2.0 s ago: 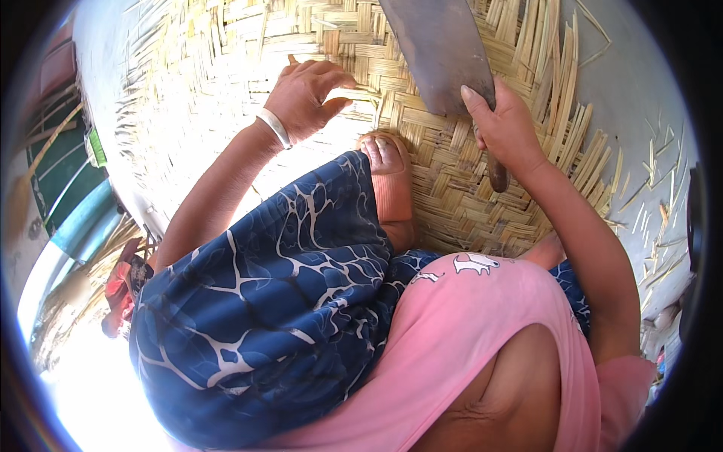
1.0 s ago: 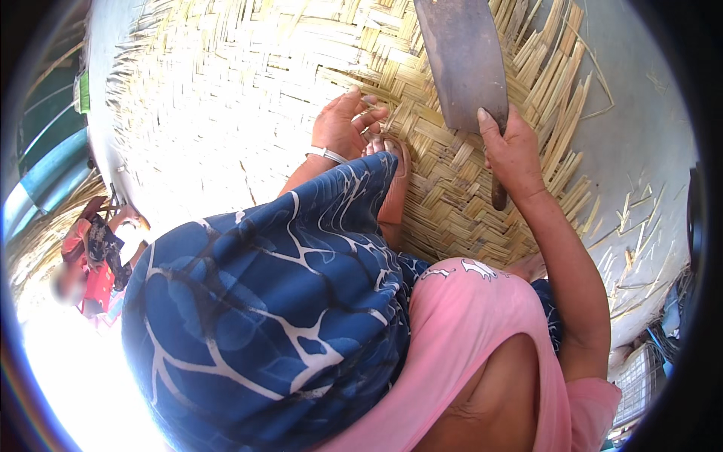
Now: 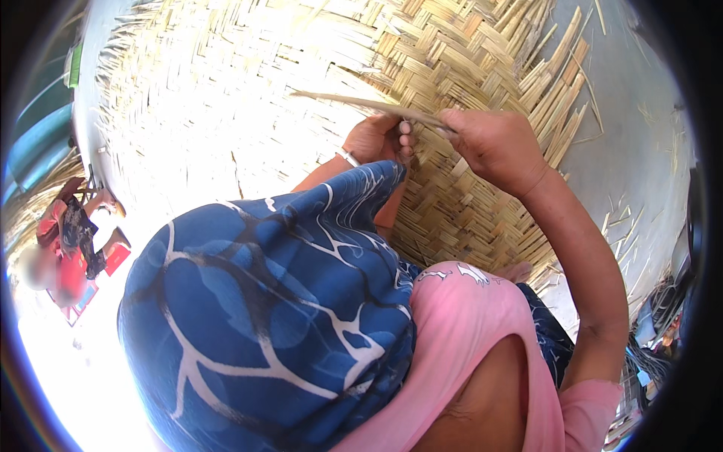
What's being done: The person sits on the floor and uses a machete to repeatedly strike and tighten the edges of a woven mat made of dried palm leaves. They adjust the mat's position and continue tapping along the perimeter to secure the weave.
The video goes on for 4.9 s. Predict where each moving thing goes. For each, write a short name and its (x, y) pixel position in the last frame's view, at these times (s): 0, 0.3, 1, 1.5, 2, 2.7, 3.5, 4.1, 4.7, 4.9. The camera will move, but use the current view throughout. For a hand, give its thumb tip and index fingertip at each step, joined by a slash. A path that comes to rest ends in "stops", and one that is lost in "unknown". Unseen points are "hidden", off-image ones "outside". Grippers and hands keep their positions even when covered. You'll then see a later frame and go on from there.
broad metal machete with wooden handle: (390, 108) (381, 120) (438, 121) (484, 117) (480, 111) (483, 109) (487, 109) stops
left hand: (396, 107)/(407, 116) (401, 108)/(408, 120) (307, 112)/(320, 92) (370, 99)/(378, 80) (362, 97)/(368, 84) (377, 100)/(363, 91) (385, 97)/(377, 87) (379, 93)/(368, 86) (379, 92)/(368, 86) (388, 95)/(378, 88)
right hand: (455, 134)/(452, 124) (456, 117)/(450, 113) (494, 156)/(498, 151) (512, 171)/(518, 168) (507, 164)/(513, 157) (509, 164)/(514, 153) (510, 162)/(515, 155) (509, 161)/(514, 151) stops

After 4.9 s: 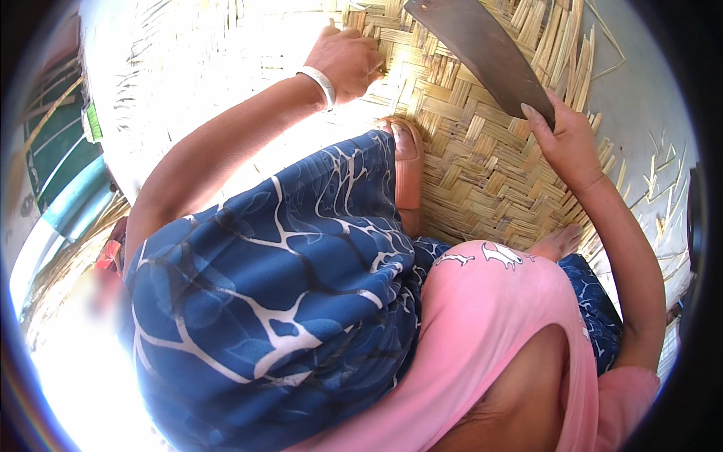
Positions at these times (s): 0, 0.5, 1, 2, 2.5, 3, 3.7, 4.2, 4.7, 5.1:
broad metal machete with wooden handle: (488, 54) (488, 49) (491, 52) (566, 211) (564, 187) (601, 153) (602, 123) (600, 121) (608, 116) (589, 79)
left hand: (380, 72)/(370, 68) (376, 71)/(366, 64) (383, 68)/(373, 64) (365, 53)/(346, 47) (560, 40)/(577, 55) (563, 30)/(575, 41) (560, 38)/(550, 30) unknown
right hand: (529, 109)/(529, 93) (527, 102)/(533, 85) (527, 103)/(530, 86) (597, 287)/(598, 248) (574, 258)/(582, 222) (596, 218)/(604, 192) (600, 171)/(596, 153) (600, 175)/(599, 152) (627, 198)/(624, 166) (616, 151)/(613, 132)

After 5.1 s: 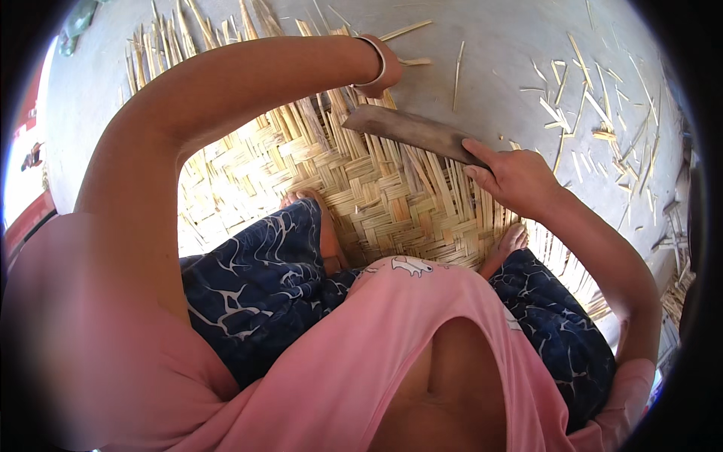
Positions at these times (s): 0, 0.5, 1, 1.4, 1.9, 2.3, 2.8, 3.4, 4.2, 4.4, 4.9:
broad metal machete with wooden handle: (416, 132) (419, 139) (416, 145) (399, 152) (382, 116) (384, 118) (362, 164) (366, 108) (370, 117) (364, 108) (321, 115)
left hand: (369, 90)/(366, 81) (392, 106)/(379, 101) (450, 55)/(440, 46) (340, 77)/(346, 75) (340, 66)/(347, 62) (472, 102)/(459, 84) (333, 80)/(354, 78) (329, 61)/(339, 59) (359, 95)/(349, 88) (484, 34)/(485, 19) (305, 47)/(298, 39)
right hand: (472, 174)/(472, 147) (468, 181)/(470, 152) (471, 192)/(476, 168) (467, 196)/(466, 159) (439, 160)/(440, 124) (424, 169)/(435, 137) (416, 213)/(420, 176) (416, 159)/(428, 128) (406, 158)/(416, 123) (404, 159)/(419, 126) (374, 161)/(385, 126)

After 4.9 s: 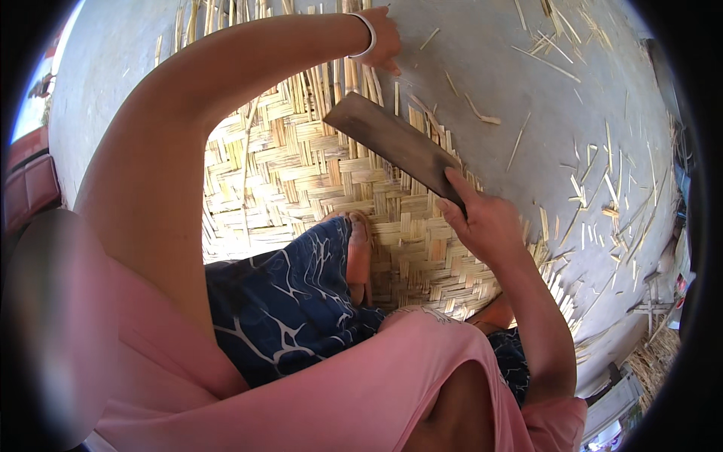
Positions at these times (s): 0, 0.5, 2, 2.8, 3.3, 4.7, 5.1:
broad metal machete with wooden handle: (398, 144) (379, 107) (370, 120) (365, 109) (342, 134) (357, 86) (343, 86)
left hand: (386, 67)/(379, 55) (371, 66)/(364, 54) (377, 77)/(358, 64) outside (352, 62)/(333, 51) (374, 65)/(390, 61) (363, 5)/outside
right hand: (442, 204)/(454, 172) (413, 157)/(429, 129) (413, 175)/(430, 143) (401, 159)/(417, 133) (389, 187)/(403, 156) (375, 122)/(395, 100) (386, 137)/(403, 114)

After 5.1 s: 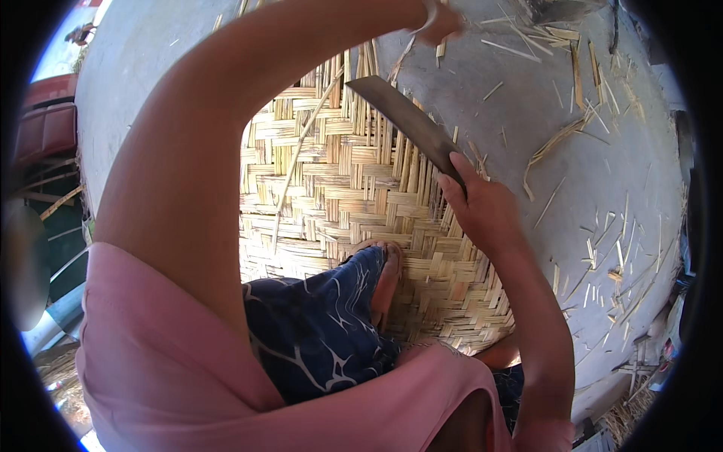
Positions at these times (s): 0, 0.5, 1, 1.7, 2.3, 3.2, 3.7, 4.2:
broad metal machete with wooden handle: (411, 121) (375, 122) (380, 85) (381, 84) (389, 95) (405, 202) (404, 204) (353, 108)
long thin dried palm strip: (296, 156) (296, 156) (296, 156) (296, 156) (296, 156) (219, 74) hidden hidden
left hand: (437, 43)/(443, 37) (369, 50)/(377, 45) (362, 38)/(359, 37) (362, 42)/(360, 38) (446, 70)/(427, 61) (308, 89)/(311, 83) outside (332, 31)/(330, 32)
right hand: (444, 181)/(458, 160) (419, 170)/(430, 145) (410, 125)/(426, 107) (408, 123)/(424, 106) (399, 124)/(418, 108) (449, 253)/(457, 218) (448, 257)/(455, 223) (406, 152)/(414, 124)

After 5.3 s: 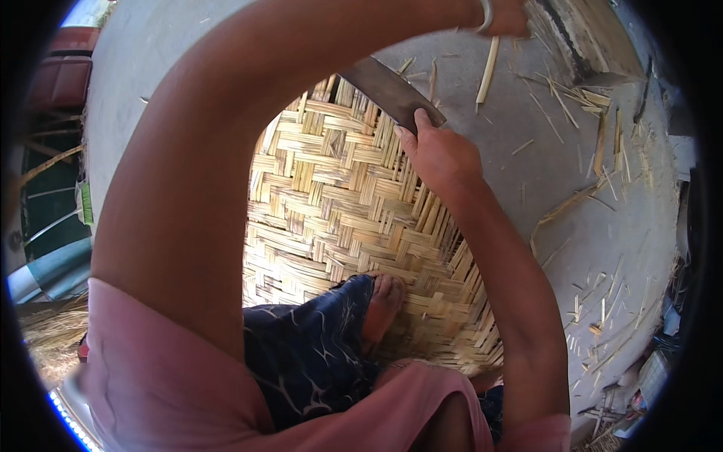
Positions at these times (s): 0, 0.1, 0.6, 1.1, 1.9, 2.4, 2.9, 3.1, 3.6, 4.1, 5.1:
broad metal machete with wooden handle: (391, 94) (381, 108) (405, 115) (415, 111) (495, 303) (484, 310) (287, 282) (259, 241) (236, 242) (267, 246) (262, 255)
left hand: (499, 30)/(511, 28) (505, 11)/(529, 13) (387, 74)/(385, 65) (477, 83)/(484, 75) (251, 213)/(250, 186) (244, 263)/(231, 244) (264, 254)/(254, 235) (251, 263)/(242, 248) (166, 257)/(166, 255) (237, 196)/(239, 197) (237, 202)/(240, 199)
right hand: (405, 130)/(422, 114) (407, 153)/(424, 130) (430, 164)/(446, 142) (436, 154)/(449, 138) (510, 351)/(518, 332) (486, 377)/(493, 354) (344, 390)/(344, 347) (297, 280)/(297, 250) (259, 252)/(267, 244) (297, 260)/(300, 262) (286, 279)/(296, 282)

